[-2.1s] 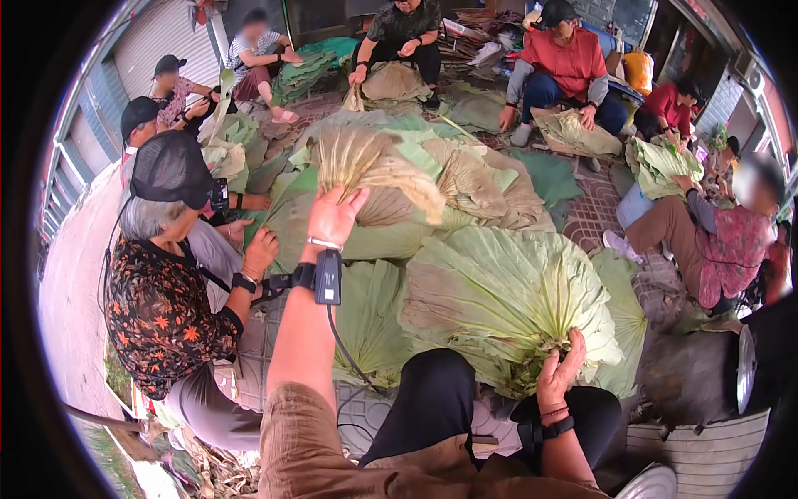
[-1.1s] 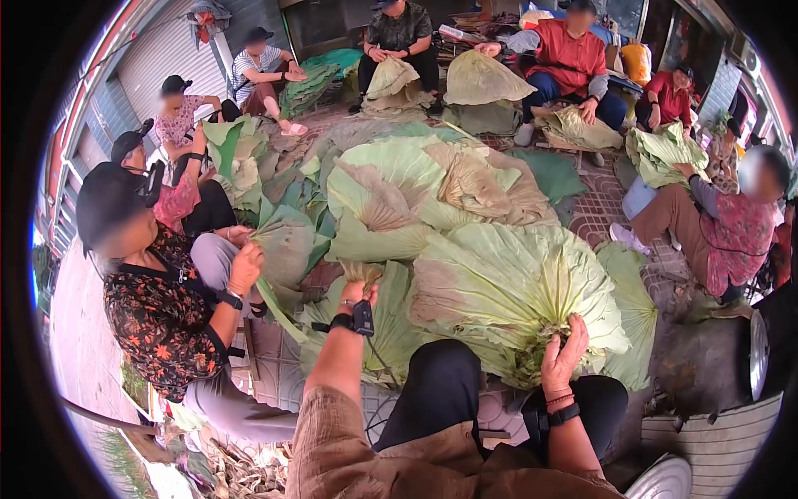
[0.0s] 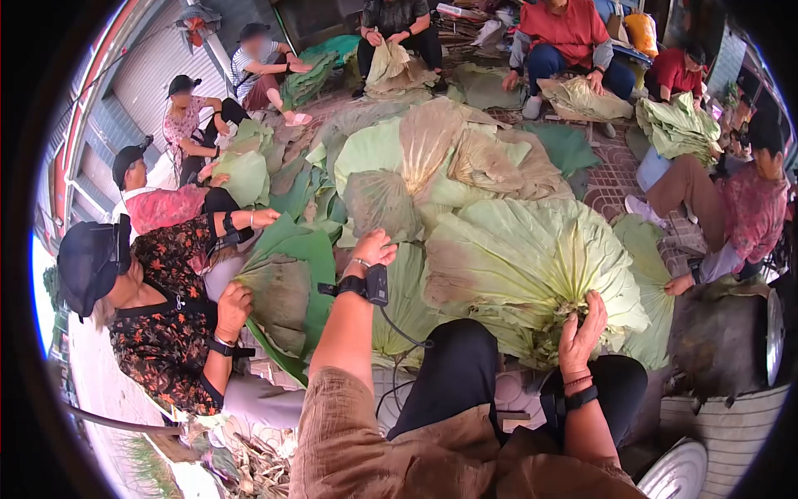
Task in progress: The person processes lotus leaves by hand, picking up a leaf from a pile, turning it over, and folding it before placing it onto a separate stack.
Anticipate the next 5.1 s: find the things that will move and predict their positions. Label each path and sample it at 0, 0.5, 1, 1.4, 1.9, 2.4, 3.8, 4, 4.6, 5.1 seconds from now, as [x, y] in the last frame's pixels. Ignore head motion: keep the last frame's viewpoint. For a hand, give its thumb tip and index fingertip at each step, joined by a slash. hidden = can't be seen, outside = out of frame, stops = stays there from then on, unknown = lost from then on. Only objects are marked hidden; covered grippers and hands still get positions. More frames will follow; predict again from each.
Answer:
pale green lotus leaf: [401, 299] [401, 299] [371, 304] [370, 298] [373, 291] [338, 198] [440, 170] stops
brown and green lotus leaf: hidden hidden hidden hidden hidden [376, 307] [407, 310] [417, 340] [388, 308] [393, 290]
left hand: [381, 230]/[380, 229] [368, 387]/[364, 382] [385, 360]/[377, 351] [362, 327]/[365, 322] [347, 305]/[348, 304] [326, 227]/[322, 218] [398, 372]/[398, 357] [402, 366]/[400, 357] [411, 350]/[402, 354] [388, 323]/[387, 323]

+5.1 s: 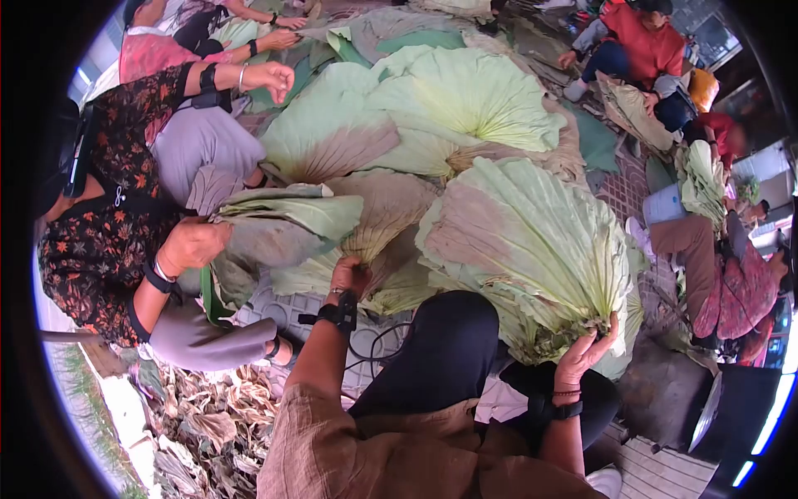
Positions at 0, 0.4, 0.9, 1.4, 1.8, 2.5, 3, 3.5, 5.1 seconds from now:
brown and green lotus leaf: [380, 218] [443, 113] [514, 117] [514, 117] [514, 117] [514, 117] [514, 117] hidden hidden
green lotus leaf with brown center: [397, 268] [397, 268] [397, 268] [397, 268] [352, 251] [356, 235] [447, 105] [522, 107] [522, 107]
pale green lotus leaf: hidden hidden hidden hidden [463, 256] [463, 256] [463, 256] [463, 256] [363, 234]
left hand: [365, 258]/[362, 257] [411, 143]/[404, 124] [441, 166]/[429, 161] [344, 300]/[336, 298] [375, 293]/[359, 287] [357, 269]/[355, 267] [425, 119]/[418, 107] [402, 230]/[396, 226] [346, 253]/[344, 253]

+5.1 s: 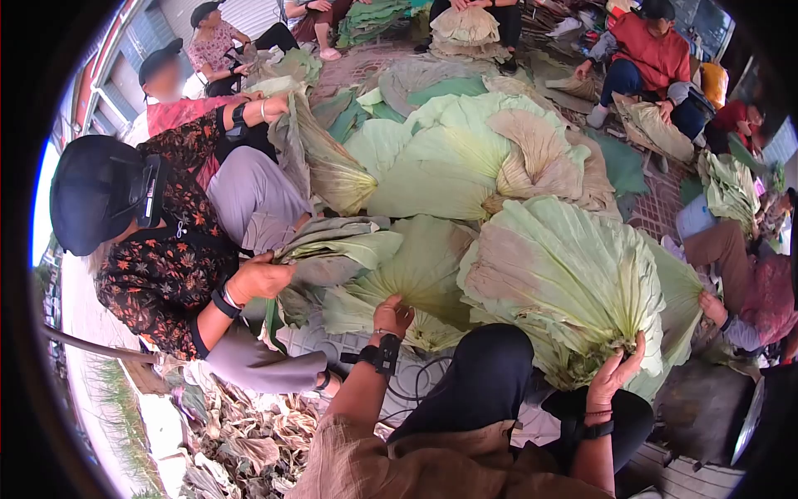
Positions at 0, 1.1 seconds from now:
pale green lotus leaf: [409, 274] [610, 172]
left hand: [396, 294]/[395, 294] [431, 288]/[428, 282]

